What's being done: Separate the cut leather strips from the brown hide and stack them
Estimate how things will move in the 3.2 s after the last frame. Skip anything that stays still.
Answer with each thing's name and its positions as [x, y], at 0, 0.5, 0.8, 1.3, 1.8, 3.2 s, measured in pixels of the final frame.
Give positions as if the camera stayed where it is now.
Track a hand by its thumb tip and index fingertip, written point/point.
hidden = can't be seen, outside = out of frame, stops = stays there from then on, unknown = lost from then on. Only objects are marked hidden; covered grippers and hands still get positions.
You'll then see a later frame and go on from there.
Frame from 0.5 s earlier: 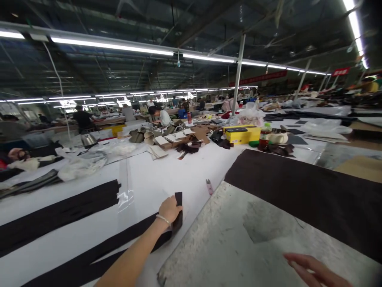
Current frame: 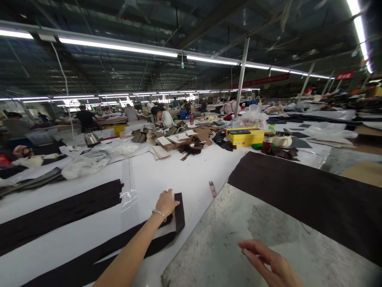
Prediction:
long dark brown leather strip: [156, 244] [166, 244] [197, 252] [200, 255] [182, 249] [188, 233]
left hand: [177, 202]/[174, 194] [187, 201]/[187, 200] [222, 234]/[219, 230] [227, 235]/[225, 235] [226, 246]/[228, 238] [207, 202]/[209, 197]

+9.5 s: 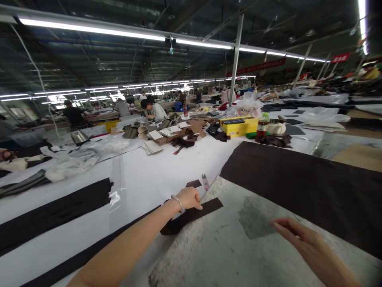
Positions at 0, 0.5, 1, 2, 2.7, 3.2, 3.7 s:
long dark brown leather strip: [172, 227] [173, 226] [171, 222] [187, 220] [162, 233] [162, 220] [168, 228]
left hand: [202, 207]/[198, 203] [190, 193]/[188, 189] [199, 194]/[199, 192] [218, 220]/[213, 219] [185, 227]/[184, 225] [178, 203]/[180, 202] [199, 208]/[196, 177]
right hand: [270, 223]/[269, 225] [236, 213]/[236, 218] [219, 192]/[213, 195] [235, 202]/[225, 200] [263, 223]/[258, 224] unknown

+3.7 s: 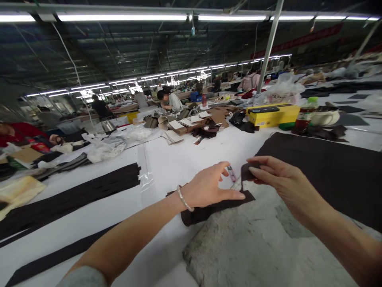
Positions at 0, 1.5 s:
long dark brown leather strip: [194, 214] [176, 177]
left hand: [244, 198]/[234, 166] [135, 142]/[133, 140]
right hand: [249, 168]/[247, 163] [230, 221]/[226, 220]

